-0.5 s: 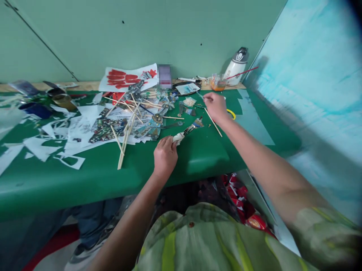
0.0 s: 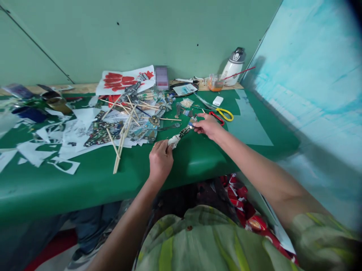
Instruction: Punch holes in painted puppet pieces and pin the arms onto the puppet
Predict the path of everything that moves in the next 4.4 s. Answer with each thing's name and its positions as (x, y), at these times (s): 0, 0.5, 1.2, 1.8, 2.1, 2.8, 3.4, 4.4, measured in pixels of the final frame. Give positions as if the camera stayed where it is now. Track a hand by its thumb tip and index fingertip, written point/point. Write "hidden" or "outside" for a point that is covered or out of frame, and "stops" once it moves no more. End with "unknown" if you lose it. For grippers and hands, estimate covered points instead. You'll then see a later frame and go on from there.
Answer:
white and dark painted puppet limb: (179, 137) (172, 137) stops
small multicolored puppet piece: (193, 122) (199, 115) (196, 120) stops
small blue and purple puppet piece: (188, 113) (188, 113) (188, 113) (188, 113) (187, 112) (188, 109) (190, 115) (196, 118)
left hand: (171, 145)/(172, 143) (164, 146)/(165, 144) stops
right hand: (193, 124)/(196, 115) (199, 118)/(203, 108) (197, 120)/(201, 113) (193, 110)/(195, 111) (188, 117)/(190, 114) (190, 110)/(189, 107) (193, 116)/(193, 112) (199, 120)/(200, 116)

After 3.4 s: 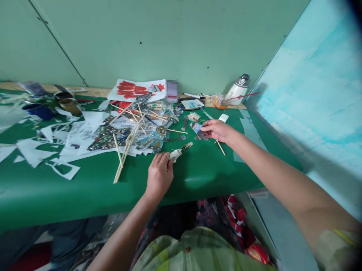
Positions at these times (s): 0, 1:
right hand: (201, 130)/(202, 127) (206, 135)/(208, 132)

